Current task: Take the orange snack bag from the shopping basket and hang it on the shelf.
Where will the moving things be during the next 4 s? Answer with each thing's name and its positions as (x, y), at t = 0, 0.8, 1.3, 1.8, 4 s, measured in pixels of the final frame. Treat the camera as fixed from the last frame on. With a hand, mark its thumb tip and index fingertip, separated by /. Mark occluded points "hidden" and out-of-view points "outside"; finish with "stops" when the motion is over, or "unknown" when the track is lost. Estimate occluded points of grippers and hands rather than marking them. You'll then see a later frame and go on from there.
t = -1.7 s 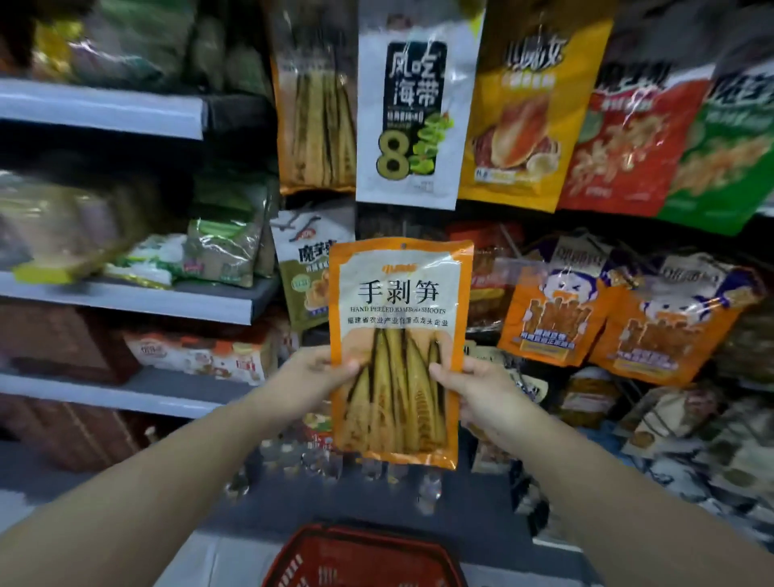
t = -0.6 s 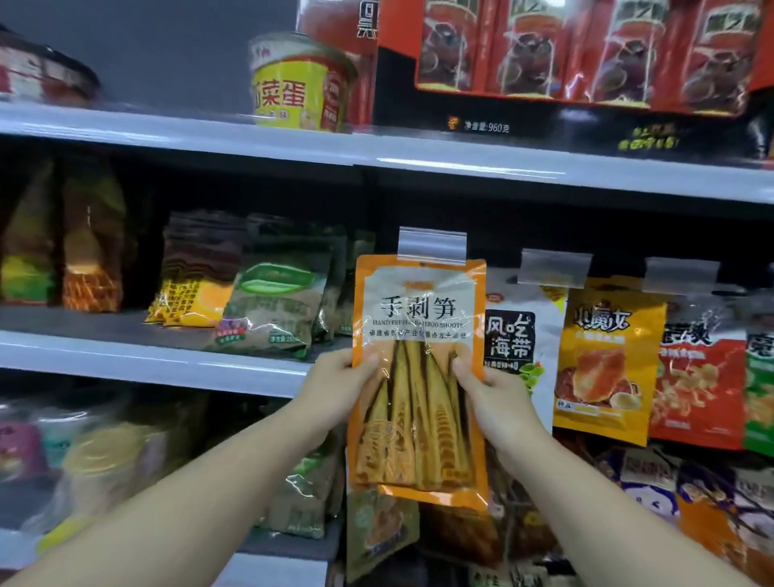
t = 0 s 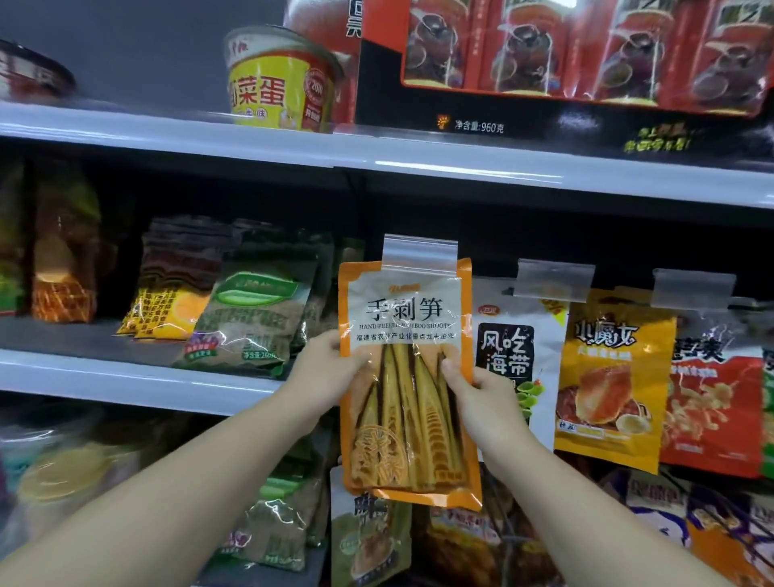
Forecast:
orange bamboo shoot snack bag: (409, 382) (417, 370) (412, 381) (415, 379) (399, 358)
left hand: (367, 348)/(374, 346) (415, 254)/(397, 247) (414, 257)/(396, 258) (409, 259)/(415, 257) (382, 280)/(377, 263)
right hand: (447, 359)/(437, 393) (450, 359)/(436, 382) (446, 365)/(432, 393) (450, 371)/(432, 386) (427, 361)/(428, 375)

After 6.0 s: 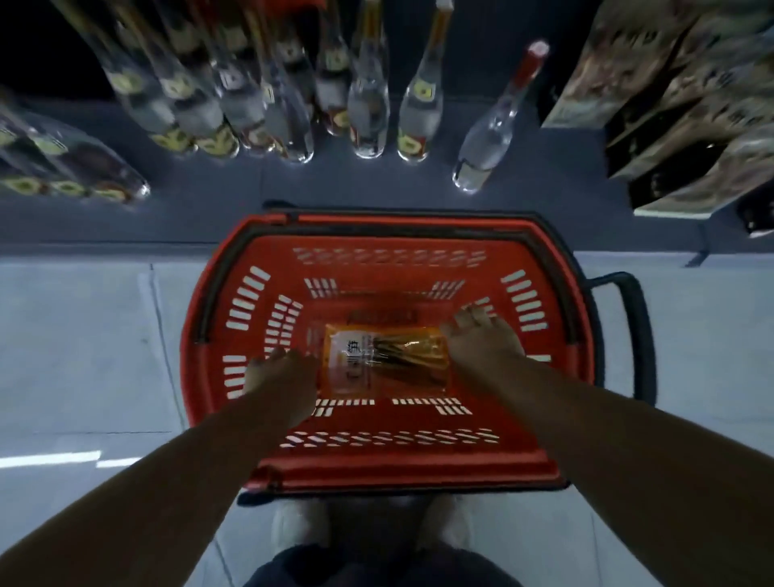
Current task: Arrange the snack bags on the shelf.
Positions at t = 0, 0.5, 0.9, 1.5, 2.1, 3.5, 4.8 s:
orange bamboo shoot snack bag: (381, 361) (378, 352) (373, 357) (371, 280) hidden hidden hidden
right hand: (455, 351)/(443, 316) (407, 346)/(396, 313) (406, 347)/(397, 311) (398, 319)/(401, 306) unknown

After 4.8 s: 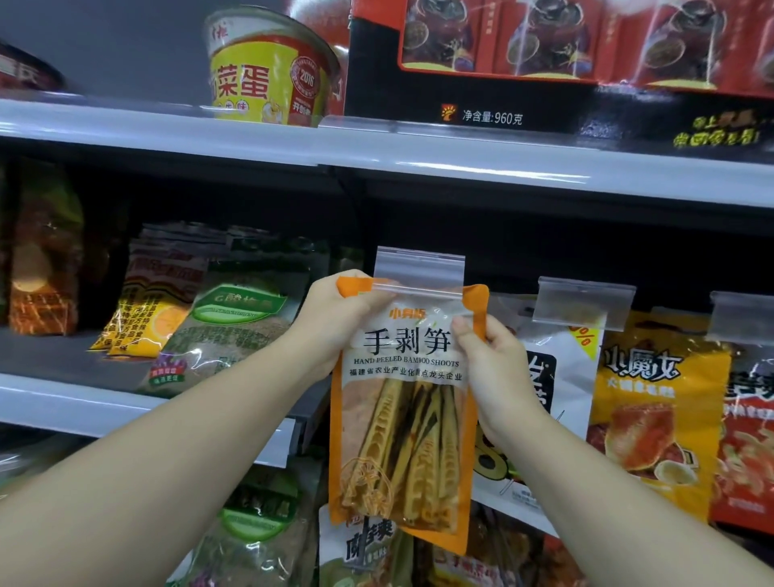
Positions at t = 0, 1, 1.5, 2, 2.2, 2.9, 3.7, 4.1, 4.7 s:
orange bamboo shoot snack bag: (405, 409) (397, 401) (399, 393) (396, 389) (397, 391) (400, 387) (400, 385) (394, 387) (394, 387)
white seaweed snack bag: (538, 405) (538, 405) (538, 405) (538, 405) (538, 405) (538, 405) (538, 405) (548, 418) (517, 402)
left hand: (396, 290)/(389, 294) (403, 290)/(391, 287) (370, 299)/(362, 293) (363, 308)/(363, 303) (376, 312)/(361, 288) (385, 448)/(334, 399) (386, 459)/(360, 405) (524, 416)/(503, 326) (516, 383)/(497, 332)
right hand: (453, 317)/(444, 331) (430, 296)/(436, 314) unknown

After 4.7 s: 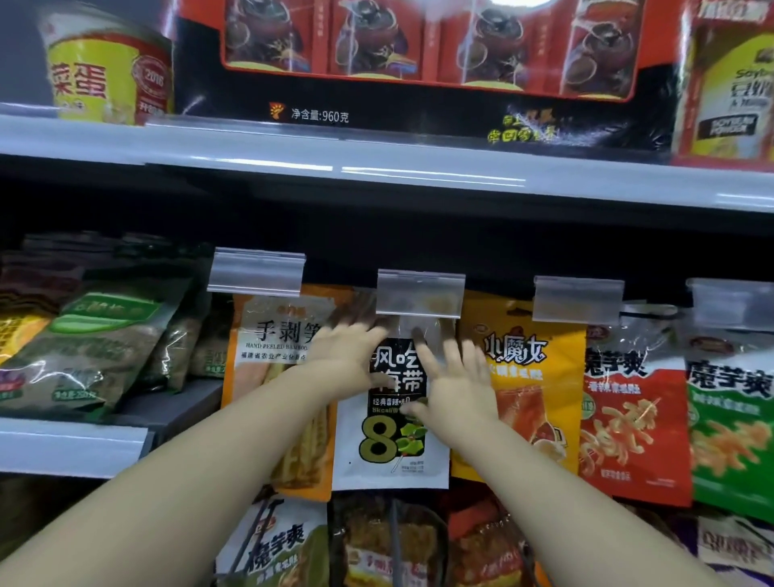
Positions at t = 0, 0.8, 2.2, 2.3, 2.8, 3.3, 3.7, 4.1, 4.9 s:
yellow snack bag: (522, 387) (522, 387) (516, 392) (513, 392) (509, 387) (497, 381) (496, 380) (497, 382) (493, 390)
red and white konjac snack bag: (634, 405) (634, 405) (634, 405) (634, 405) (634, 405) (634, 405) (634, 405) (634, 405) (614, 399)
left hand: (400, 375)/(387, 327) (393, 431)/(386, 349) (517, 355)/(517, 309) (515, 356)/(517, 309) (501, 366)/(477, 321) (481, 429)/(439, 400) (468, 441)/(455, 464) (471, 460)/(458, 450) (589, 469)/(576, 446)
right hand: (398, 397)/(418, 331) (398, 455)/(410, 375) (517, 373)/(518, 328) (516, 373)/(519, 333) (520, 381)/(540, 337) (529, 408)/(552, 372) (545, 411)/(542, 396) (542, 439)/(546, 399) (669, 428)/(685, 388)

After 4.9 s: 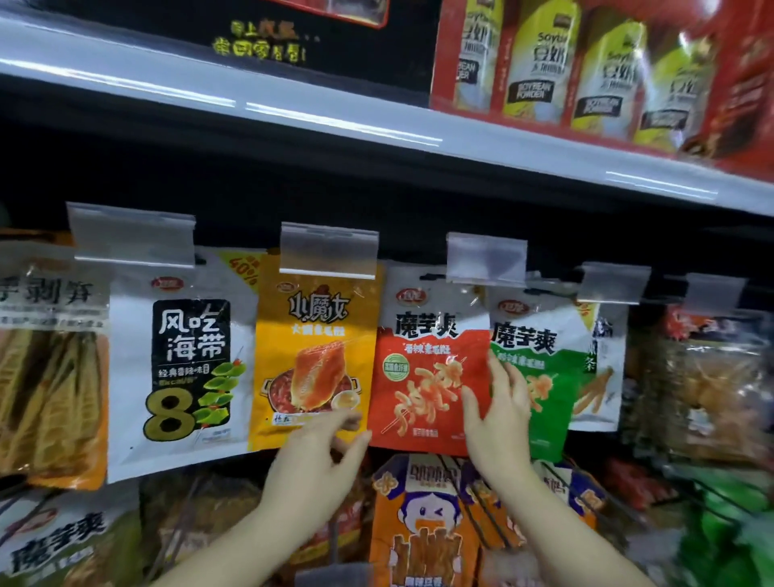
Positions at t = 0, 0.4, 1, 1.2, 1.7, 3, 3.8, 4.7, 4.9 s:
red and white konjac snack bag: (429, 359) (434, 355) (419, 348) (425, 356) stops
green and white konjac snack bag: (535, 369) (535, 369) (535, 369) (539, 359) (541, 364) (532, 364) (523, 359) stops
left hand: (372, 428)/(370, 407) (458, 419)/(456, 356) (429, 428)/(433, 369) (434, 429)/(441, 371) (451, 445)/(457, 396) (514, 394)/(482, 329) (528, 365)/(538, 303) (558, 392)/(554, 358) (580, 424)/(576, 388)
right hand: (465, 384)/(485, 346) (470, 371)/(478, 329) (461, 396)/(470, 346) (508, 410)/(514, 368) (549, 381)/(571, 321) (549, 373)/(576, 321) (537, 362)/(557, 310) (583, 379)/(586, 336) (610, 369)/(616, 330)

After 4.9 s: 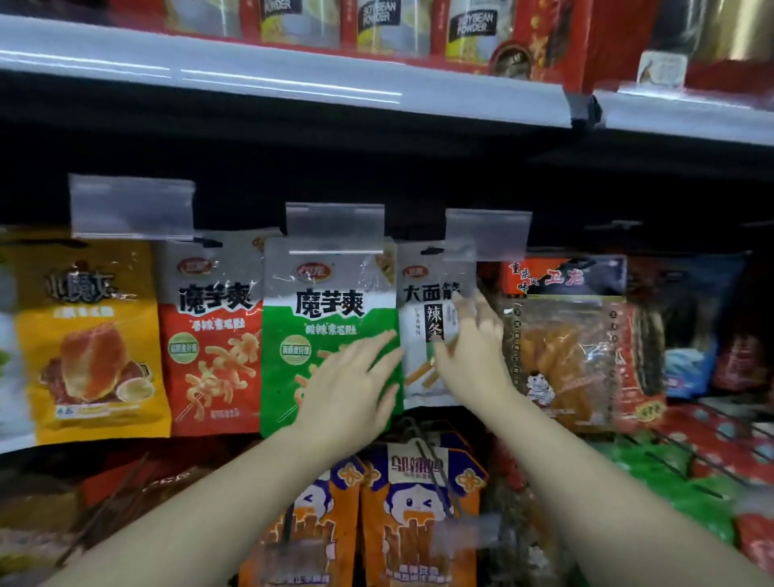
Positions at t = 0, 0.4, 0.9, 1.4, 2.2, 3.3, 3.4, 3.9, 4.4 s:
left hand: (390, 401)/(393, 361) (433, 317)/(419, 291) (442, 305)/(424, 289) (419, 362)/(418, 292) (399, 386)/(382, 313) (360, 401)/(349, 336) (348, 396)/(326, 340) (208, 484)/(189, 409) (189, 462)/(170, 402)
right hand: (436, 337)/(451, 292) (436, 299)/(442, 291) (441, 308)/(445, 302) (441, 341)/(443, 283) (419, 368)/(413, 304) (415, 373)/(410, 314) (413, 368)/(413, 314) (330, 438)/(327, 358) (349, 427)/(332, 353)

